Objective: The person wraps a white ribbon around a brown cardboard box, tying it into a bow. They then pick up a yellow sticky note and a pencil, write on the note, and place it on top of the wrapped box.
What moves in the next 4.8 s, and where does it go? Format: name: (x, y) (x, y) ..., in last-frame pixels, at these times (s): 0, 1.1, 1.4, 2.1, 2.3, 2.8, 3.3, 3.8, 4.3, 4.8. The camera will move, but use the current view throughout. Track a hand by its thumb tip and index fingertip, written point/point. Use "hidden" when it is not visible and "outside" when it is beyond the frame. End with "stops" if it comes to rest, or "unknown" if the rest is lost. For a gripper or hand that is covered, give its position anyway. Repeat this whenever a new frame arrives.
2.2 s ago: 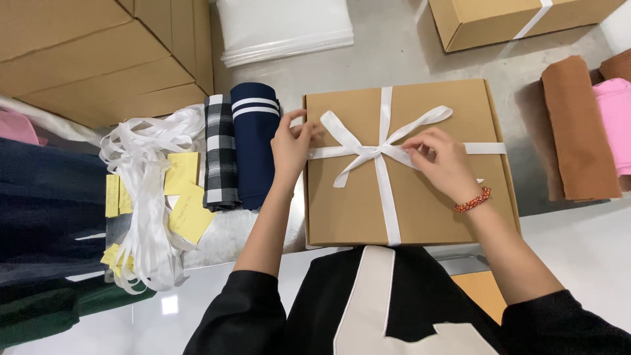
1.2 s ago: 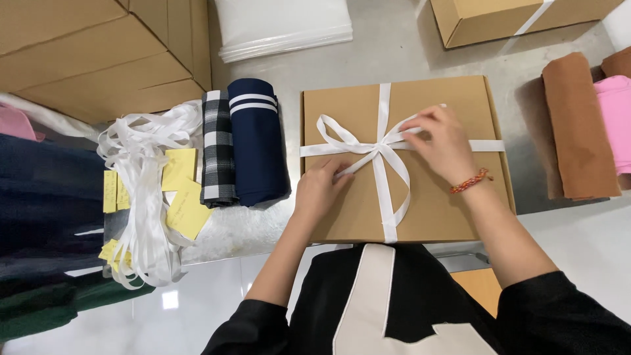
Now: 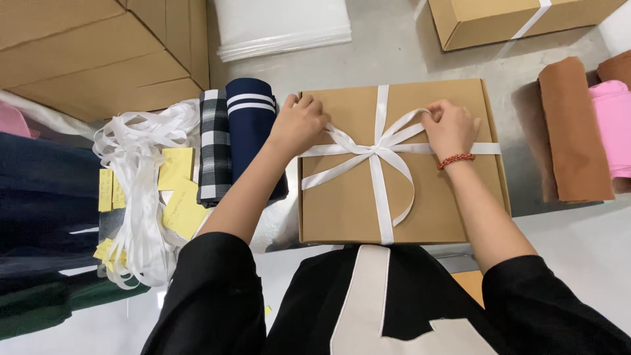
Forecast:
white ribbon tied in a bow: (376, 150) (383, 142) (386, 144) (381, 150) (380, 152) (388, 154) stops
left hand: (323, 130)/(319, 124) (329, 149)/(325, 145) (367, 188)/(366, 179) (346, 177)/(349, 175) (340, 175)/(342, 173) (294, 195)/(295, 191) (159, 225)/(160, 216) (118, 219)/(116, 207) (164, 219)/(154, 202) (185, 222)/(176, 209)
right hand: (425, 116)/(429, 113) (421, 142)/(446, 117) (415, 171)/(444, 132) (376, 155)/(383, 148) (370, 145)/(380, 142) (292, 184)/(290, 178) (174, 192)/(167, 192) (196, 194)/(203, 188) (219, 172)/(209, 170) (212, 172)/(210, 170)

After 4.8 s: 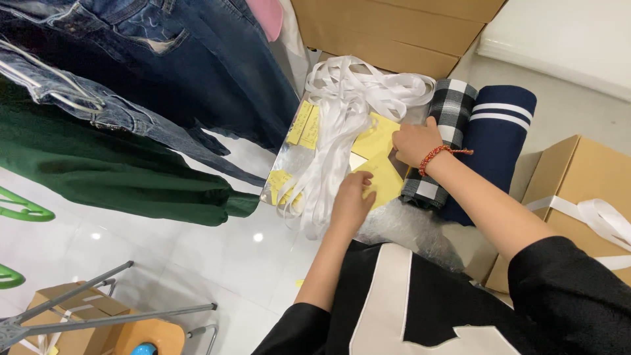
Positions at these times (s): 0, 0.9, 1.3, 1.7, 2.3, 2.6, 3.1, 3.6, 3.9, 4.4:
yellow sticky note: (383, 180) (378, 175) (390, 183) (370, 191) (370, 191) (368, 196) (387, 178) (418, 125) (360, 154) (380, 157)
thin stack of yellow notes: hidden (366, 184) (378, 181) (344, 150) (338, 163) (348, 157) (345, 150) (377, 165) (371, 170) (371, 170)
left hand: (371, 195)/(370, 178) (384, 200)/(375, 195) (386, 169)/(367, 153) (333, 170)/(324, 158) (328, 181)/(319, 168) (334, 175)/(325, 162) (327, 169)/(317, 158) (371, 184)/(355, 160) (386, 183)/(373, 149) (361, 168)/(343, 143)
right hand: (402, 155)/(400, 152) (390, 170)/(397, 173) (381, 168)/(380, 156) (393, 168)/(398, 155) (378, 187)/(395, 166) (377, 190)/(392, 170) (403, 156)/(405, 157) (425, 138)/(426, 116) (371, 170)/(363, 137) (409, 130)/(419, 130)

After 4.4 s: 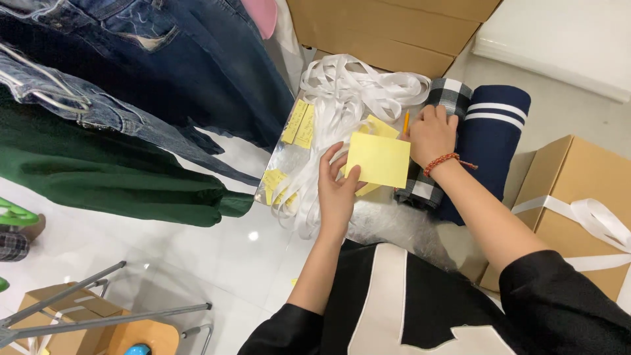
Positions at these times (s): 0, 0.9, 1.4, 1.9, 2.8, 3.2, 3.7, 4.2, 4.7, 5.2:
white ribbon tied in a bow: (614, 239) (614, 239) (614, 239) (614, 239) outside outside stops
yellow sticky note: (378, 160) (424, 163) outside outside outside outside outside outside outside outside
yellow pencil: (406, 125) (530, 115) outside outside outside outside outside outside outside outside
left hand: (357, 169)/(340, 144) (382, 175)/(352, 144) (524, 202)/(510, 160) outside outside outside outside outside outside outside
right hand: (406, 130)/(415, 130) (483, 123)/(481, 124) (591, 210)/(605, 199) outside outside outside outside outside outside outside

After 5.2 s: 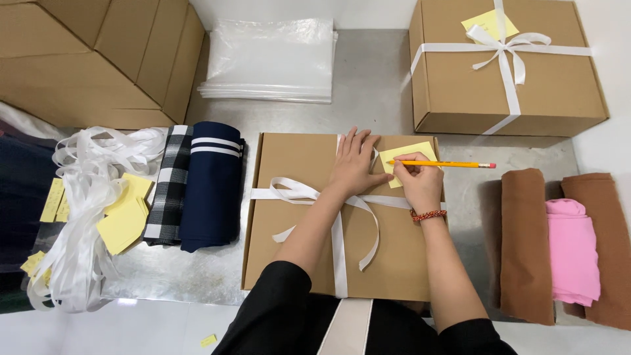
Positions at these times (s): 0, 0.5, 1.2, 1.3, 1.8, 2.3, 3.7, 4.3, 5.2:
yellow pencil: (441, 164) (439, 164) (443, 164) (444, 161) (446, 162) (448, 161) (451, 162) (456, 158) (459, 159)
right hand: (398, 163)/(395, 159) (397, 164)/(394, 159) (400, 164)/(398, 160) (400, 165)/(398, 162) (402, 164)/(400, 160) (403, 163)/(402, 160) (406, 161)/(405, 157) (409, 160)/(408, 156) (412, 160)/(412, 156)

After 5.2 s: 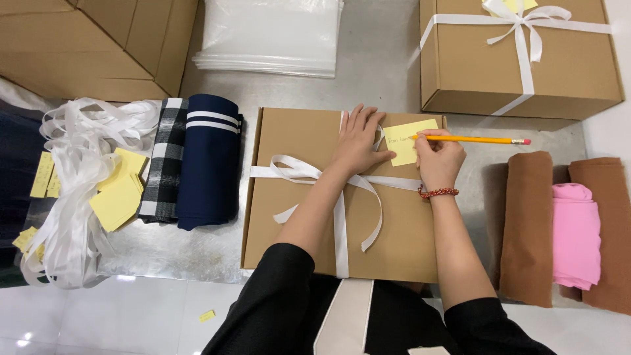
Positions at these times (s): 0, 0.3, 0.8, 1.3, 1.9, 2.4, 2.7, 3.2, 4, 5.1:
yellow pencil: (469, 139) (471, 138) (488, 153) (451, 143) (456, 156) (445, 144) (445, 146) (448, 144) (494, 152) (488, 147)
right hand: (420, 139)/(419, 135) (421, 140)/(421, 136) (435, 130)/(438, 125) (402, 145)/(401, 141) (414, 133)/(413, 125) (397, 143)/(395, 138) (397, 144)/(395, 138) (401, 144)/(398, 139) (452, 128)/(452, 121) (440, 126)/(440, 121)

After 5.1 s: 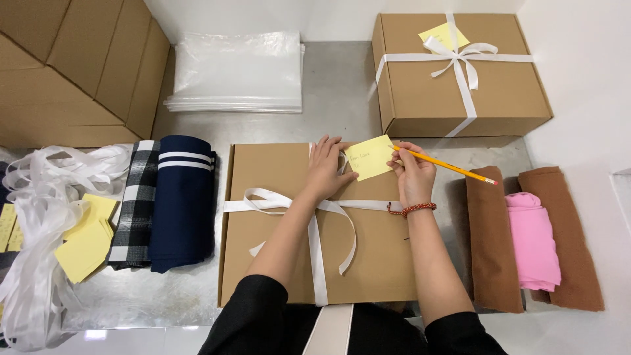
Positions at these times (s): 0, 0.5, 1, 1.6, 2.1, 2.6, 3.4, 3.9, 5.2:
yellow sticky note: (371, 158) (372, 155) (371, 153) (371, 155) (371, 155) (371, 155) (371, 155) (370, 153) (280, 141)
yellow pencil: (443, 165) (411, 165) (411, 161) (414, 159) (418, 158) (421, 158) (422, 159) (434, 166) (429, 166)
left hand: (357, 176)/(347, 147) (357, 176)/(347, 146) (358, 175)/(348, 145) (358, 175)/(348, 146) (357, 175)/(348, 146) (357, 175)/(348, 146) (358, 174)/(349, 145) (358, 170)/(346, 139) (259, 159)/(257, 151)
right hand: (399, 149)/(399, 144) (371, 164)/(368, 157) (371, 163)/(368, 159) (373, 164)/(369, 160) (375, 163)/(372, 159) (378, 162)/(375, 158) (379, 160)/(376, 156) (390, 153)/(388, 147) (386, 149)/(384, 145)

